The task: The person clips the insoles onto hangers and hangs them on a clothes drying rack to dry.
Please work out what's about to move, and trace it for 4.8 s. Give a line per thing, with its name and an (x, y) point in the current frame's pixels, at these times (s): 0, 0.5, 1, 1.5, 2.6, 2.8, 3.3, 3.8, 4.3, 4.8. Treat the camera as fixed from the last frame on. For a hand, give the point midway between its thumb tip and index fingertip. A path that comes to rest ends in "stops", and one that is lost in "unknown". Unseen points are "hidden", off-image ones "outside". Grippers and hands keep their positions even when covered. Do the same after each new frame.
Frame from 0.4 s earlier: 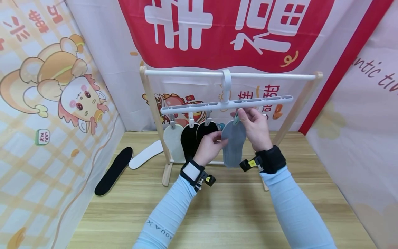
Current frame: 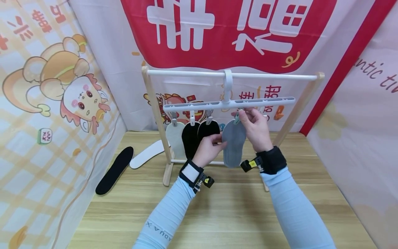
gray insole: (233, 143) (238, 137) (236, 131) stops
white insole: (149, 153) (149, 153) (149, 153) (149, 153) (149, 153) (149, 153) (149, 153) (158, 149) (149, 154) (136, 161)
left hand: (223, 138) (220, 142) (215, 150) (196, 164) (141, 170) (142, 163) (144, 146) (153, 148) (144, 148) (127, 157)
right hand: (235, 108) (240, 112) (244, 121) (254, 141) (260, 188) (260, 191) (265, 193) (271, 195) (270, 195) (267, 194)

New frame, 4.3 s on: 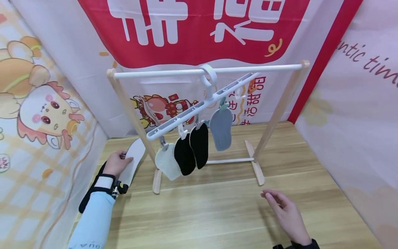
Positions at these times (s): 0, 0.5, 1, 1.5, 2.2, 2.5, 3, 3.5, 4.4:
white insole: (132, 163) (115, 175) (125, 197) (152, 197) (192, 199) (199, 198) (202, 192) (205, 181) (220, 167)
left hand: (128, 155) (107, 169) (118, 191) (146, 193) (185, 193) (191, 192) (195, 185) (199, 174) (213, 157)
right hand: (262, 193) (259, 192) (255, 192) (257, 191) (254, 134) (245, 104) (235, 95) (231, 100) (232, 107)

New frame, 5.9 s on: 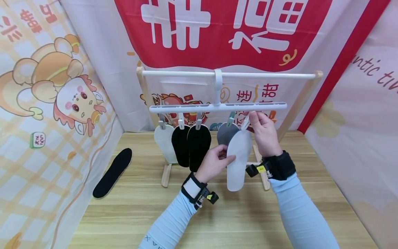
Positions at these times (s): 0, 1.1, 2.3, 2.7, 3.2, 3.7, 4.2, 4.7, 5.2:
white insole: (238, 160) (244, 156) (250, 145) (250, 142) (248, 133) stops
black insole: (113, 173) (113, 173) (113, 173) (113, 173) (113, 173) (113, 173) (113, 173) (117, 167) (120, 165)
left hand: (231, 153) (236, 148) (216, 158) (203, 163) (176, 168) (154, 174) (134, 170) (119, 161) (118, 161)
right hand: (245, 112) (246, 113) (249, 113) (250, 114) (260, 123) (269, 142) (265, 167) (262, 181) (265, 187)

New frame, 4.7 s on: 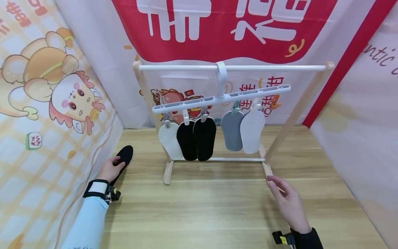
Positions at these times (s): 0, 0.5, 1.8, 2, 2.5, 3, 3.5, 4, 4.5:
black insole: (118, 165) (121, 163) (145, 175) (171, 176) (217, 178) (246, 165) (255, 161) (259, 158) (262, 156)
left hand: (120, 159) (119, 158) (134, 167) (159, 168) (207, 164) (235, 148) (246, 145) (249, 141) (251, 140)
right hand: (266, 179) (269, 186) (275, 110) (272, 100) (268, 98) (267, 103) stops

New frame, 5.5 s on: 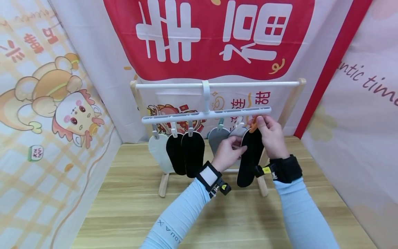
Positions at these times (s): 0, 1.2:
left hand: (242, 144) (233, 156)

